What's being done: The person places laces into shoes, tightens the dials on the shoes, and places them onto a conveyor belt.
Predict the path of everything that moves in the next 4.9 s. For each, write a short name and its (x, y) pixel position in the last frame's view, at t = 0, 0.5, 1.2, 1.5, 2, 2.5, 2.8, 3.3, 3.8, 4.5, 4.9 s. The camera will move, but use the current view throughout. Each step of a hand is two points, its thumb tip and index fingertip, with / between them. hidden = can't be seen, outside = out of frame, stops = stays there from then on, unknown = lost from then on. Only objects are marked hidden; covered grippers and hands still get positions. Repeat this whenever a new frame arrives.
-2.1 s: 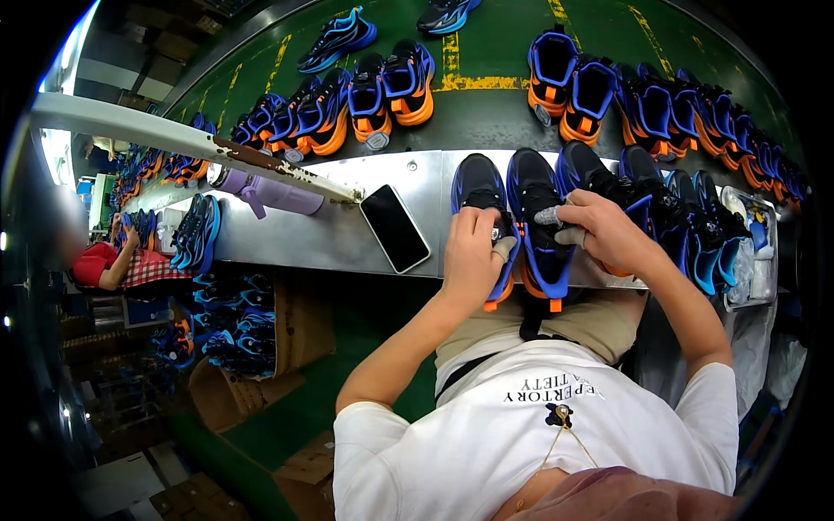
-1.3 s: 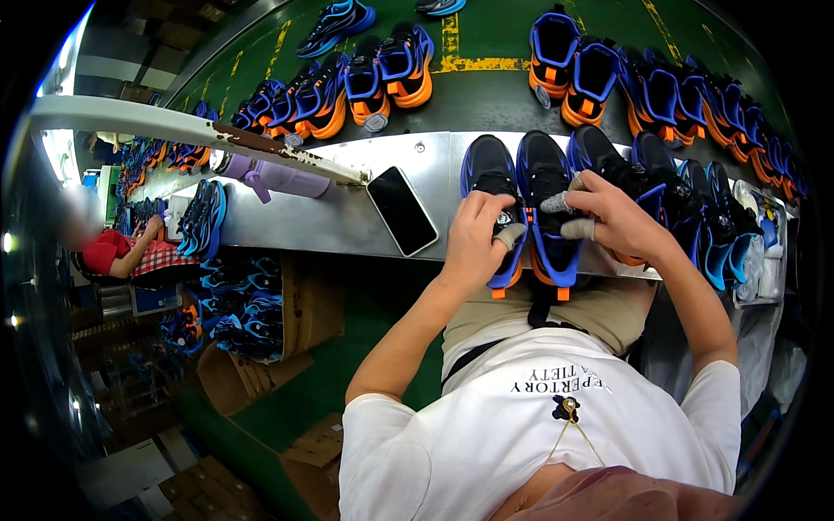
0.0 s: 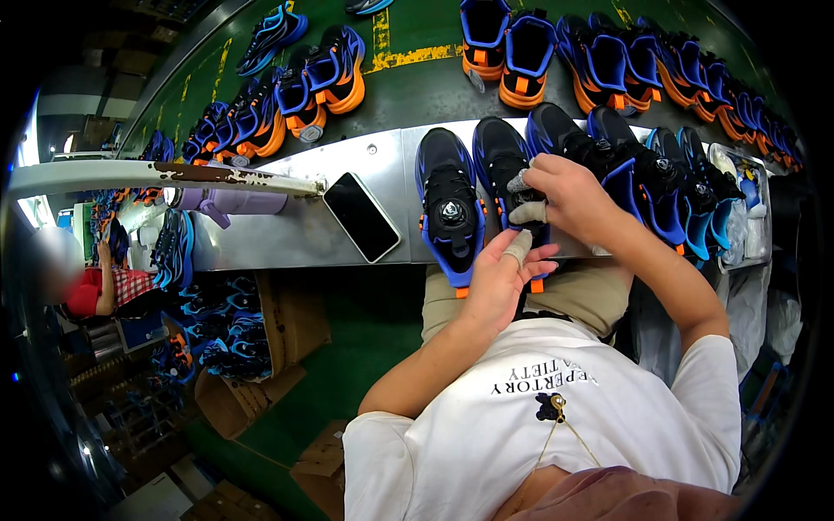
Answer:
black, blue and orange sneaker: (450, 206) (450, 206) (450, 206) (450, 206) (458, 204) (467, 207) (468, 206) (463, 204) (461, 203) (369, 150) (315, 70)
black, blue and orange sneaker: (509, 193) (512, 190) (514, 195) (514, 194) (515, 197) (515, 197) (515, 197) (515, 197) (515, 197) (427, 138) (358, 57)
black, blue and orange sneaker: (483, 36) (483, 36) (483, 36) (483, 36) (483, 36) (483, 36) (483, 36) (483, 36) (483, 36) (483, 36) (415, 32)
black, blue and orange sneaker: (526, 60) (526, 60) (526, 60) (526, 60) (526, 60) (526, 60) (526, 60) (526, 60) (526, 60) (526, 60) (449, 55)
left hand: (525, 234)/(538, 226) (522, 237)/(533, 226) (451, 216)/(460, 200) (444, 212)/(440, 195) (474, 220)/(468, 187) (474, 217)/(466, 185) (476, 218)/(466, 177) (460, 250)/(455, 244) (475, 260)/(470, 258) (418, 162)/(402, 142) (429, 58)/(421, 47)
right hand: (526, 212)/(527, 186) (529, 214)/(527, 191) (534, 187)/(530, 167) (527, 217)/(527, 190) (467, 152)/(465, 125) (443, 160)/(436, 135) (444, 159)/(438, 136) (469, 203)/(453, 180) (467, 232)/(463, 208) (536, 110)/(538, 103) (466, 96)/(470, 76)

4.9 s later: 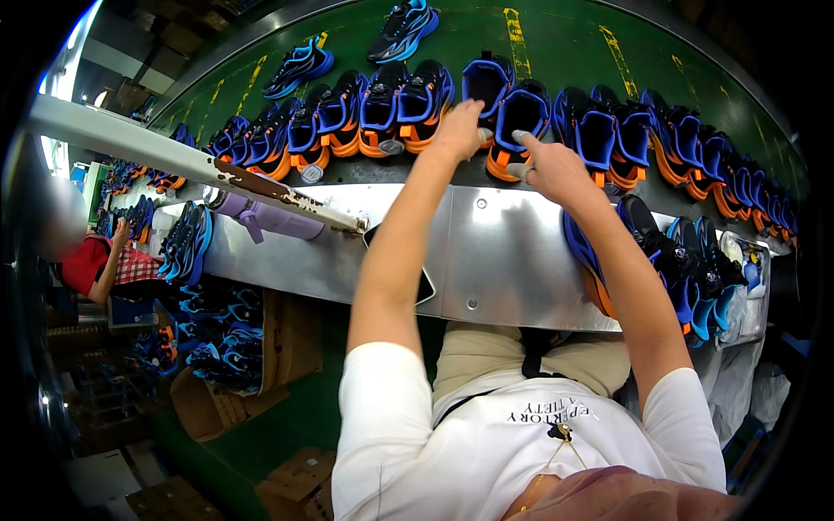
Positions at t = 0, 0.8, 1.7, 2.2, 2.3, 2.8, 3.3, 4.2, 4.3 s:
black, blue and orange sneaker: (485, 94) (483, 259) (495, 275) (526, 278) (530, 280) (525, 280) (519, 275) stops
black, blue and orange sneaker: (519, 128) (546, 227) (552, 281) (571, 284) (570, 288) (572, 284) stops
left hand: (490, 120)/(484, 107) (487, 315)/(484, 303) (478, 292)/(501, 266) (506, 288)/(506, 255) (509, 272)/(506, 258) (511, 293)/(519, 277) (513, 297)/(518, 265) (528, 285)/(529, 260) (531, 284)/(531, 260)
right hand: (519, 167)/(525, 147) (540, 256)/(552, 241) (566, 296)/(547, 273) (554, 312)/(546, 287) (553, 309)/(550, 290) (559, 307)/(560, 284) (558, 301)/(559, 278) (567, 306)/(565, 276) (567, 303)/(567, 273)

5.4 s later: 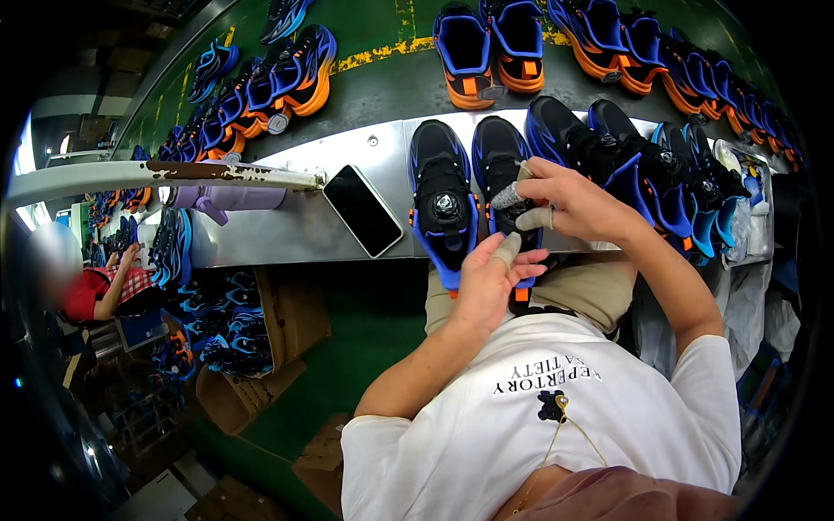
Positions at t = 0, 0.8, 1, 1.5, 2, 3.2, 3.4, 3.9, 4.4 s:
black, blue and orange sneaker: (507, 198) (503, 195) (507, 194) (509, 199) (508, 203) (378, 50) stops
left hand: (514, 235)/(526, 229) (519, 235)/(535, 230) (517, 233)/(533, 226) (519, 233)/(534, 228) (462, 208)/(447, 185) (467, 210)/(455, 181) (468, 218)/(457, 179) (471, 211)/(456, 182) (466, 218)/(449, 196)
right hand: (524, 229)/(518, 200) (521, 202)/(517, 175) (523, 218)/(512, 191) (537, 223)/(531, 203) (493, 170)/(479, 138) (428, 157)/(416, 138) stops

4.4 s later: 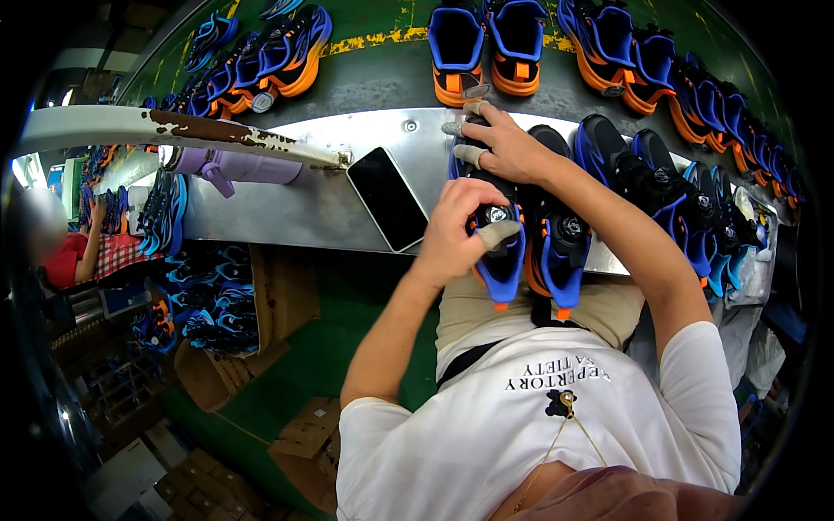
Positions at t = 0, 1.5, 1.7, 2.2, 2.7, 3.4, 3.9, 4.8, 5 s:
black, blue and orange sneaker: (491, 211) (363, 36) stops
black, blue and orange sneaker: (456, 53) (528, 46) (510, 186) (505, 216) (507, 214) (518, 216) (522, 215) stops
black, blue and orange sneaker: (516, 44) (580, 29) (571, 164) (556, 202) (570, 206) (560, 203) (561, 200) (576, 204) (574, 201)
left hand: (509, 226)/(494, 200) (467, 88)/(454, 51) (515, 237)/(477, 170) (497, 208)/(509, 176) (491, 247)/(518, 225) (518, 229)/(523, 212) (519, 234)/(523, 214) (518, 229)/(532, 198) (531, 222)/(538, 195)
right hand: (467, 154)/(457, 134) (571, 64)/(571, 61) (543, 259)/(539, 228) (578, 214)/(562, 181) (597, 246)/(581, 223) (563, 224)/(566, 205) (572, 221)/(573, 201) (577, 224)/(586, 195) (582, 221)/(586, 194)

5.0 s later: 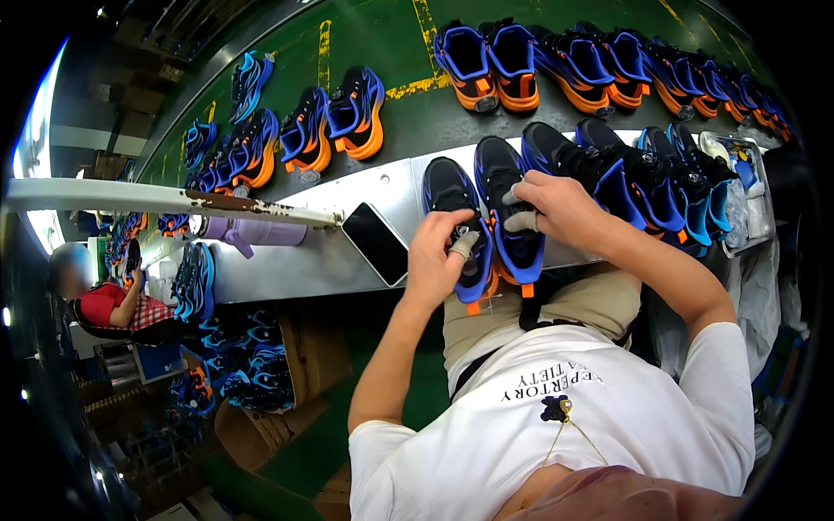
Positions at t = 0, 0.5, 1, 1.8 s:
left hand: (469, 239)/(468, 214) (520, 254)/(524, 244) (520, 240)/(532, 232) (516, 223)/(534, 230)
right hand: (515, 225)/(513, 200) (525, 234)/(518, 209) (526, 226)/(515, 206) (492, 184)/(487, 178)

